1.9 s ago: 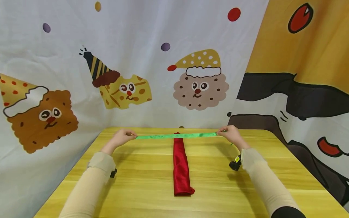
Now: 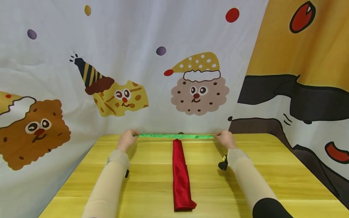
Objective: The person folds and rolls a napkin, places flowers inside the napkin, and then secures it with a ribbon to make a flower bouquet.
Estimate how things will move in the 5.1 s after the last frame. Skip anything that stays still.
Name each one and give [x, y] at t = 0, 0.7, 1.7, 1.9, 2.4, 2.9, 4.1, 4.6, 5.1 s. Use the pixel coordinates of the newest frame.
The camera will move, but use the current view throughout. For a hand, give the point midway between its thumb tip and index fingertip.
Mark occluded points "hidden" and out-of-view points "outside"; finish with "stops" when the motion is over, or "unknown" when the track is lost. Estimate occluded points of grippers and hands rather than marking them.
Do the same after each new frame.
left hand: [138, 135] [140, 141] [142, 141] [142, 141] [144, 140] [144, 141] [139, 140] [138, 143] [138, 144]

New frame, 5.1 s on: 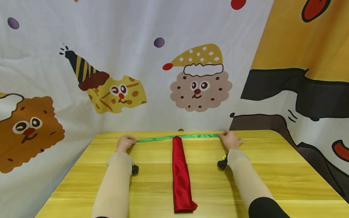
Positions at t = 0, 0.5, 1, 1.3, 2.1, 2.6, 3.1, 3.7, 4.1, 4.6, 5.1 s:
green ribbon: [181, 137] [181, 136] [181, 136] [181, 136] [181, 136] [182, 137] [181, 136] [183, 139] [183, 139] [183, 140] [184, 144]
left hand: [136, 142] [136, 142] [135, 141] [134, 142] [135, 143] [135, 142] [132, 143] [133, 145] [133, 146] [132, 147] [131, 148]
right hand: [222, 136] [222, 136] [221, 137] [221, 137] [221, 137] [219, 137] [220, 137] [222, 138] [224, 138] [225, 140] [227, 142]

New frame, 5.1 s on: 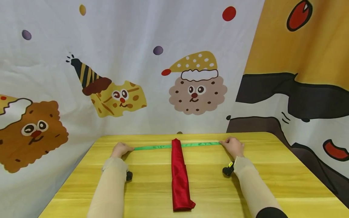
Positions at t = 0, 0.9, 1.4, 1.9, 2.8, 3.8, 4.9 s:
green ribbon: [183, 145] [183, 150] [184, 153] [184, 155] [185, 159] stops
left hand: [131, 150] [128, 155] [126, 158] [125, 160] [125, 163] [125, 165] [131, 147]
right hand: [224, 144] [227, 148] [228, 151] [229, 153] [232, 159] [232, 159] [218, 139]

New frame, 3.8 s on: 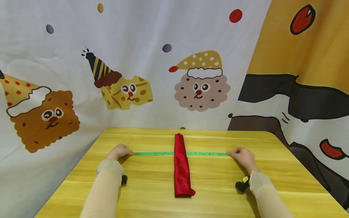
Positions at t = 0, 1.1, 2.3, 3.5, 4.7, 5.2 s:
green ribbon: [188, 154] [187, 153] [189, 154] [181, 152] stops
left hand: [131, 155] [138, 138] [170, 148] [176, 149] [178, 152] [179, 152]
right hand: [232, 155] [220, 135] [199, 146] [183, 151] [181, 151] [180, 151]

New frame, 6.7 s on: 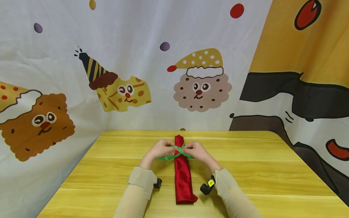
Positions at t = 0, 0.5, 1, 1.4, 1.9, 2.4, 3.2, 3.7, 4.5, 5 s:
left hand: [178, 150] [174, 149] [159, 144] [146, 143] [136, 148] [131, 156] [128, 159] [126, 159] [126, 158] [143, 149]
right hand: [183, 152] [185, 150] [197, 145] [209, 147] [221, 151] [226, 150] [224, 151] [223, 151] [230, 150] [220, 141]

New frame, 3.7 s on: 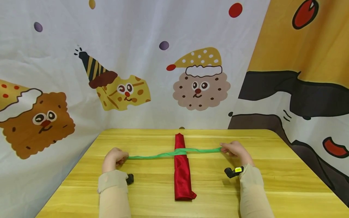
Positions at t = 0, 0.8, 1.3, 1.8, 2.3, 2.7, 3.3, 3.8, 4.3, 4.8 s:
left hand: [126, 158] [125, 157] [143, 147] [166, 150] [174, 155] [175, 155] [178, 156] [178, 152] stops
right hand: [222, 149] [229, 148] [218, 139] [193, 145] [187, 148] [187, 150] [185, 150] stops

